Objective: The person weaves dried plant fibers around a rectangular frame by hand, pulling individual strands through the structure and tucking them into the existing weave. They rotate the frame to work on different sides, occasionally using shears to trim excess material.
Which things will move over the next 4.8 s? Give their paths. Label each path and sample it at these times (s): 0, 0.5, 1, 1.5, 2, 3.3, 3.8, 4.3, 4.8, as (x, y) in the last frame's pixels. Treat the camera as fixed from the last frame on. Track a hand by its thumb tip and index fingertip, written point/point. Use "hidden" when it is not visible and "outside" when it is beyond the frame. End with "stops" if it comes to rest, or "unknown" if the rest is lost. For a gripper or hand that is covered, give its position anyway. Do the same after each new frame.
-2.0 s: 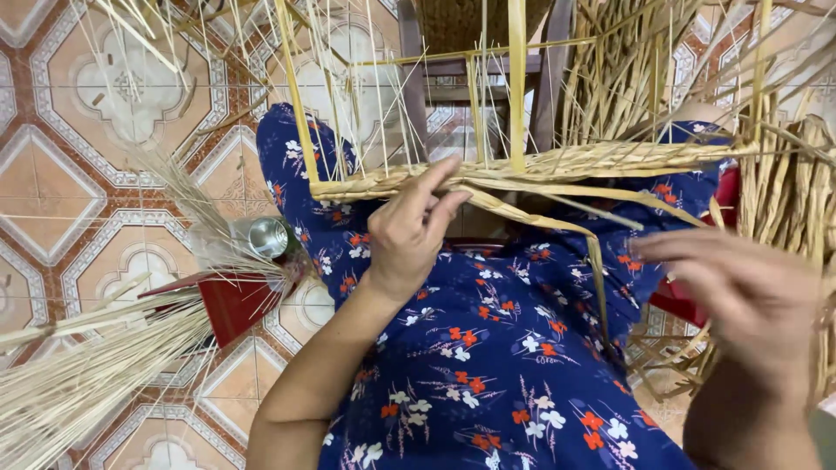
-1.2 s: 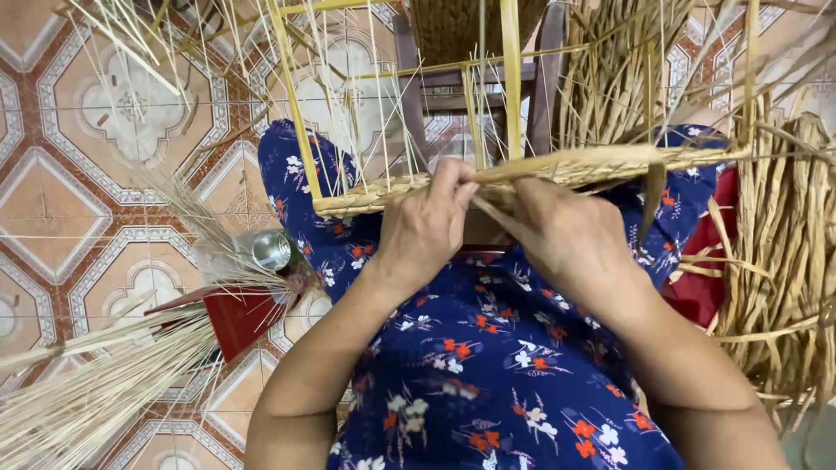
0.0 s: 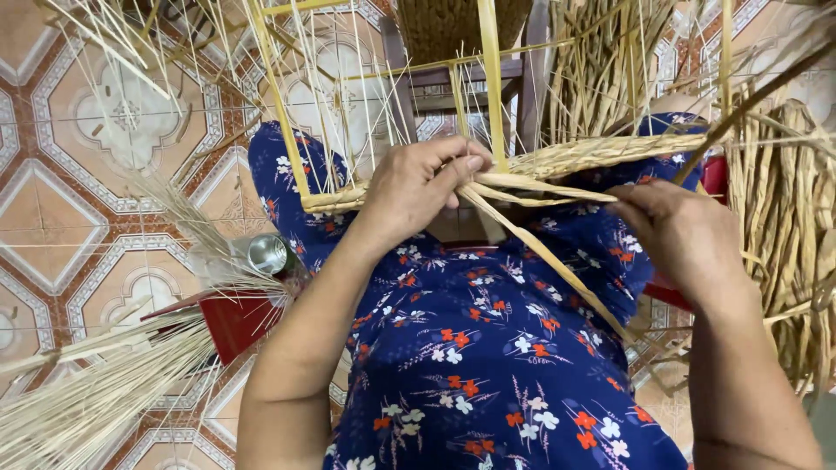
rectangular yellow basket frame with woven base: (499, 107) (497, 107) (494, 107) (496, 100) (493, 99) (494, 95) (486, 89) (480, 98) (486, 91)
bunch of dried fiber weaving strands: (542, 193) (547, 196) (542, 204) (553, 130) (540, 213) (574, 186) (591, 195) (531, 165) (595, 156)
left hand: (476, 162)/(485, 161) (474, 177)/(470, 148) (485, 178)/(493, 165) (497, 200)/(483, 196) (488, 146)/(478, 149) (471, 186)/(484, 149) (494, 191)/(518, 162) (490, 153)/(492, 145) (521, 162)/(527, 147)
right hand: (613, 208)/(619, 194) (581, 260)/(591, 210) (566, 227)/(558, 209) (517, 169)/(509, 150) (510, 109)/(507, 83) (725, 206)/(733, 204) (677, 259)/(618, 242) (552, 169)/(534, 158) (623, 159)/(609, 155)

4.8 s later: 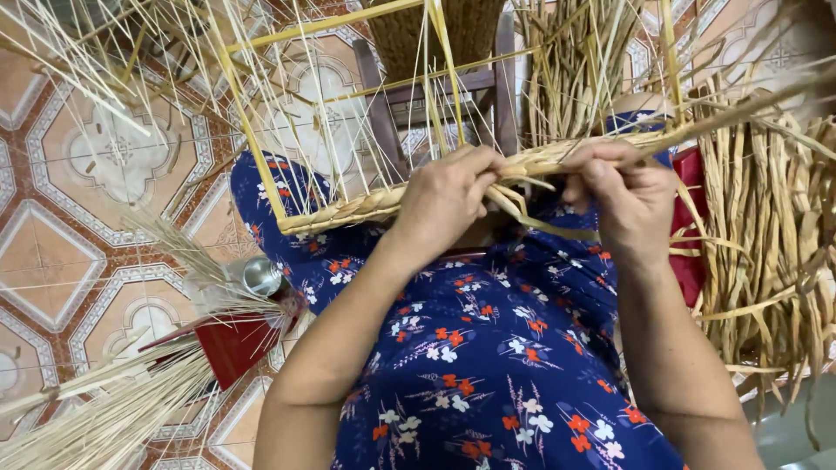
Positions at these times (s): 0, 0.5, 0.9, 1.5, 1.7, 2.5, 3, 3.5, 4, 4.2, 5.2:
bunch of dried fiber weaving strands: (562, 163) (539, 182) (586, 162) (531, 187) (520, 192) (604, 176) (554, 197) (535, 199) (581, 146) (607, 166) (577, 196)
left hand: (492, 175)/(496, 160) (492, 163)/(499, 156) (521, 177)/(511, 169) (493, 170)/(497, 161) (498, 161)/(499, 150) (525, 198)/(515, 166) (499, 160)/(500, 153) (510, 166)/(507, 162) (535, 159)/(534, 151) (510, 171)/(507, 142) (528, 161)/(530, 151)
right hand: (589, 164)/(576, 160) (529, 225)/(506, 221) (606, 167)/(609, 150) (550, 176)/(532, 171) (539, 171)/(525, 138) (556, 160)/(567, 160) (569, 227)/(538, 227) (580, 165)/(562, 134) (549, 156)/(567, 142) (551, 155)/(569, 154) (698, 155)/(713, 146)

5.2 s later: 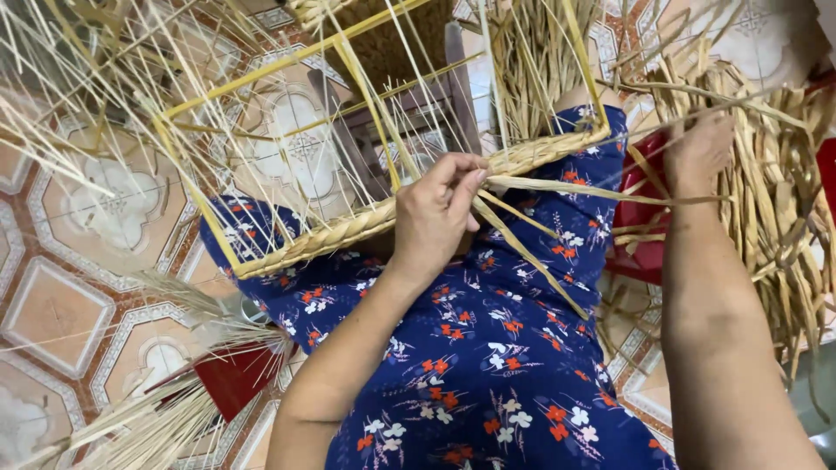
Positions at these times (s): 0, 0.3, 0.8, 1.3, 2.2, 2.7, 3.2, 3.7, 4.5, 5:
bunch of dried fiber weaving strands: (536, 202) (535, 200) (528, 201) (523, 193) (514, 228) (507, 221) (518, 184) (520, 180) (534, 171) (536, 184)
single dried fiber strand: hidden (738, 108) (718, 137) (658, 219) (608, 162) (608, 160) (612, 154) (617, 166) hidden hidden
left hand: (481, 174)/(483, 164) (488, 170)/(489, 163) (480, 169)/(481, 158) (479, 165)/(473, 150) (475, 204)/(474, 198) (477, 171)/(468, 164) (483, 174)/(478, 159) (477, 178)/(477, 166) (487, 174)/(492, 148) (501, 156)/(503, 146)
right hand: (682, 131)/(696, 120) (725, 117)/(726, 111) unknown

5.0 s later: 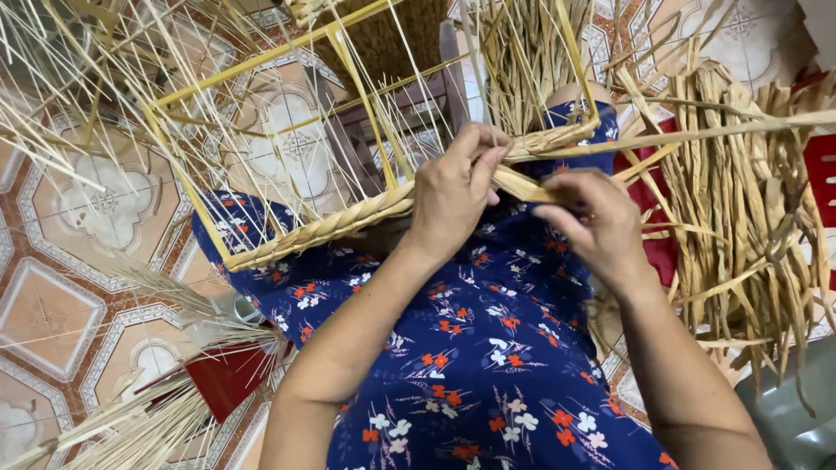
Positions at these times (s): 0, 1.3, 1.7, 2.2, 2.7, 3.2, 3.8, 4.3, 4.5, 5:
bunch of dried fiber weaving strands: (536, 176) (564, 147) (561, 166) (559, 158) (571, 168) (580, 142) (546, 155) (586, 133) (596, 140) (579, 154)
left hand: (501, 148)/(502, 138) (509, 153)/(503, 144) (521, 158)/(515, 151) (512, 147)/(509, 132) (526, 137)/(526, 127) (525, 150)/(521, 141) (522, 130)/(521, 130) (532, 142)/(535, 115) (534, 157)/(527, 126) (538, 123)/(532, 116)
right hand: (553, 194)/(562, 175) (601, 164)/(581, 159) (618, 142)/(624, 125) (588, 146)/(595, 139) (541, 210)/(557, 158) (578, 178)/(580, 163) (555, 143)/(549, 102) (547, 143)/(555, 131) (549, 132)/(557, 124) (552, 225)/(548, 210)

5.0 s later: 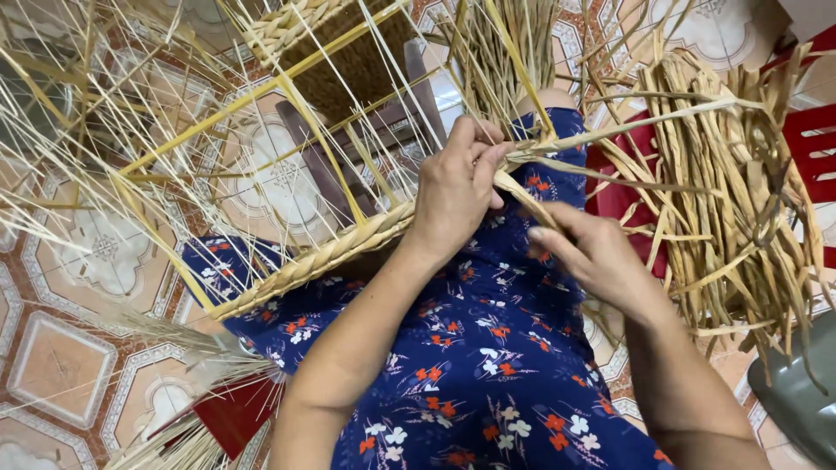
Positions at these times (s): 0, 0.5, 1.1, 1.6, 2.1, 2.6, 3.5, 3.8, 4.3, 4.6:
bunch of dried fiber weaving strands: (549, 163) (582, 103) (586, 159) (592, 155) (592, 141) (588, 135) (569, 148) (577, 143) (574, 148) (589, 142)
left hand: (502, 140)/(495, 133) (522, 147)/(511, 138) (536, 140)/(533, 138) (545, 130)/(555, 125) (547, 142)/(527, 116) (554, 143)/(540, 141) (552, 130)/(546, 129) (544, 162)/(525, 133) (544, 177)/(541, 153) (536, 143)/(542, 118)
right hand: (534, 235)/(530, 220) (567, 151)/(554, 135) (624, 90)/(578, 84) (601, 136)/(600, 141) (552, 221)/(564, 166) (612, 135)/(620, 126) (560, 110)/(566, 60) (609, 122)/(625, 81) (606, 134)/(583, 126) (629, 149)/(621, 134)

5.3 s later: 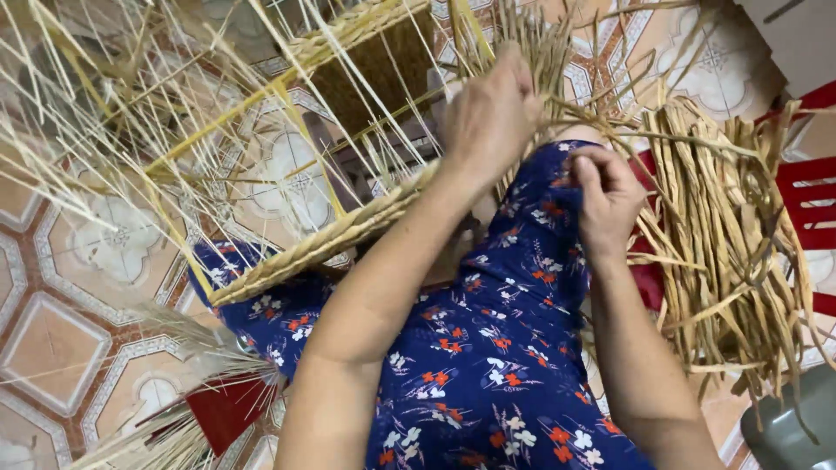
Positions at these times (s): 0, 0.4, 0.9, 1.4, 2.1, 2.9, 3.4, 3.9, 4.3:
rectangular yellow basket frame with woven base: (327, 163) (359, 146) (356, 144) (384, 188) (375, 239) (345, 266) (340, 272) (345, 267) (325, 292)
bunch of dried fiber weaving strands: (575, 120) (344, 81) (257, 176) (365, 261) (372, 329) (362, 325) (368, 356) (354, 323) (323, 345)
left hand: (532, 98)/(519, 83) (220, 75)/(204, 103) (76, 159)/(112, 216) (242, 292)/(241, 276) (294, 373)/(273, 354) (273, 380)/(262, 372) (284, 366)/(270, 360) (293, 359)/(284, 356) (287, 382)/(282, 368)
right hand: (579, 163)/(574, 154) (556, 99)/(517, 86) (658, 74)/(611, 40) (578, 181)/(570, 160) (546, 260)/(542, 227) (316, 357)/(300, 336) (311, 366)/(282, 341) (340, 389)/(332, 409) (332, 360)/(314, 344)

